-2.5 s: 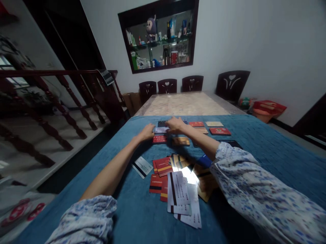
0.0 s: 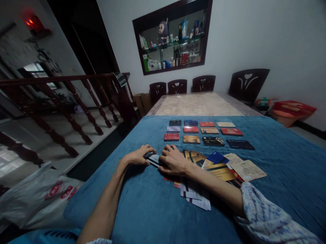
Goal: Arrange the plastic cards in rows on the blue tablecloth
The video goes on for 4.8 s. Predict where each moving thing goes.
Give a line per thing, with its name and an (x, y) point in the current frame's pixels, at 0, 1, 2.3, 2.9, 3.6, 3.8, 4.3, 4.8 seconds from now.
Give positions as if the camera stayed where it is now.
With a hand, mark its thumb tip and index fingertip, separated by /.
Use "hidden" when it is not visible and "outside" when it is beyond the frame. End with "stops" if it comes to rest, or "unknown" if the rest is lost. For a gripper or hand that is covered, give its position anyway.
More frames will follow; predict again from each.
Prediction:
silver-grey plastic card: (154, 160) (156, 153) (158, 150) (162, 144) (166, 143) (168, 141) (172, 132) (173, 127)
left hand: (147, 164)/(156, 155) (149, 153)/(152, 153) (153, 150)/(155, 148) (155, 150)/(159, 137) (159, 148)/(164, 139) (162, 147)/(166, 139) (166, 137)/(169, 131) (166, 131)/(169, 128)
right hand: (158, 168)/(163, 163) (164, 152)/(163, 154) (168, 150)/(163, 143) (171, 145)/(166, 139) (173, 147)/(171, 138) (174, 147)/(173, 138) (178, 137)/(177, 132) (178, 131)/(178, 128)

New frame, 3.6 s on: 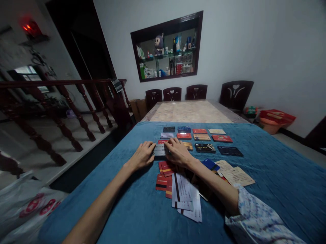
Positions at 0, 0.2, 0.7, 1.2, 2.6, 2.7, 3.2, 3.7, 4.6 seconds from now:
silver-grey plastic card: (159, 150) (161, 148) (166, 138) (167, 133) stops
left hand: (153, 155)/(157, 146) (155, 154)/(159, 146) (160, 144)/(163, 138) (161, 138)/(163, 134) (161, 139)/(164, 137) (161, 139)/(164, 137) (161, 138)/(165, 132) (162, 134)/(164, 130) (175, 139)/(178, 141)
right hand: (167, 155)/(165, 145) (168, 154)/(166, 145) (172, 144)/(171, 139) (172, 138)/(172, 135) (172, 138)/(171, 134) (172, 138)/(171, 134) (173, 138)/(172, 134) (174, 134)/(174, 132) (192, 142)/(191, 144)

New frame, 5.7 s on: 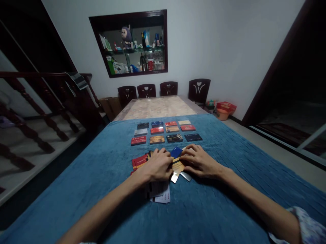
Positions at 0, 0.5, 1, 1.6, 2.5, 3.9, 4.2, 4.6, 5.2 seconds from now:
gold card with black stripe: (177, 165) (177, 165) (178, 162) (178, 155) (176, 154) (177, 152) (175, 152) (173, 150) (160, 141)
left hand: (171, 170)/(171, 170) (175, 172)/(171, 168) (175, 167)/(172, 169) (171, 155)/(171, 158) (170, 157)/(174, 155) (166, 157)/(171, 148) (166, 158)/(171, 146) (164, 157)/(168, 145) (154, 147)/(156, 140)
right hand: (183, 168)/(178, 161) (183, 169)/(179, 161) (183, 166)/(181, 161) (185, 157)/(181, 153) (184, 155)/(181, 154) (184, 156)/(178, 147) (183, 156)/(178, 145) (178, 155)/(175, 145) (167, 145)/(166, 139)

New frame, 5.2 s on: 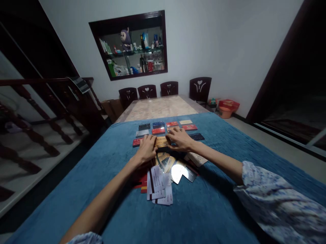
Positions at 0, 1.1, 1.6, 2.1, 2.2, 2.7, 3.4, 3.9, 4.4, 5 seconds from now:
beige printed card: hidden hidden hidden hidden hidden (198, 155) (198, 155) (203, 156) (205, 156) (205, 154)
left hand: (155, 148)/(158, 140) (153, 146)/(153, 143) (151, 146)/(154, 143) (152, 146)/(154, 140) (152, 146)/(155, 140) (159, 140)/(162, 137) (183, 153)/(186, 151) (201, 165)/(198, 162) (198, 166)/(197, 166) (195, 160)/(193, 165)

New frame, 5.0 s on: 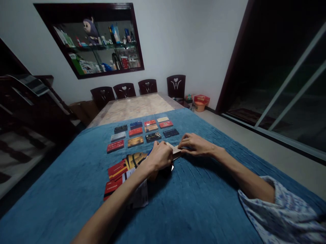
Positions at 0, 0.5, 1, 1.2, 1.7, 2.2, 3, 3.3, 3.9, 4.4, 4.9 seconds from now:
beige printed card: (176, 150) (175, 146) (174, 145) (174, 145) (173, 145) (172, 141) (171, 139) (171, 135) (168, 129) (165, 122) (165, 117)
left hand: (169, 157)/(169, 162) (165, 148)/(168, 150) (164, 147)/(170, 144) (163, 147)/(169, 141) (164, 150)/(169, 144) (162, 147)/(167, 140) (162, 145)/(165, 136) (162, 143)/(165, 135) (163, 136)/(164, 130) (161, 130)/(161, 127) (160, 122)/(161, 122)
right hand: (181, 152)/(177, 151) (181, 144)/(179, 145) (183, 144)/(178, 142) (182, 144)/(175, 139) (182, 144)/(176, 140) (181, 145)/(174, 137) (178, 142)/(174, 135) (178, 139)/(173, 131) (174, 134)/(169, 127) (174, 127)/(171, 125) (172, 121)/(169, 118)

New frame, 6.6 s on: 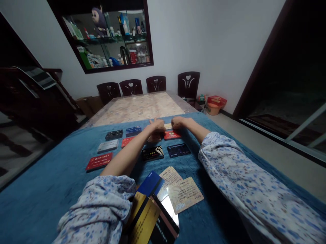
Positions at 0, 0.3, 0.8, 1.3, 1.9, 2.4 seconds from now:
left hand: (163, 131)/(164, 130) (162, 131)/(162, 130) (160, 128)/(162, 123) (153, 136)/(155, 132) (147, 161)/(150, 155) (137, 176)/(143, 172)
right hand: (174, 128)/(175, 127) (174, 129)/(173, 128) (177, 126)/(173, 119) (177, 131)/(175, 132) (169, 152)/(167, 155) (151, 204)/(146, 207)

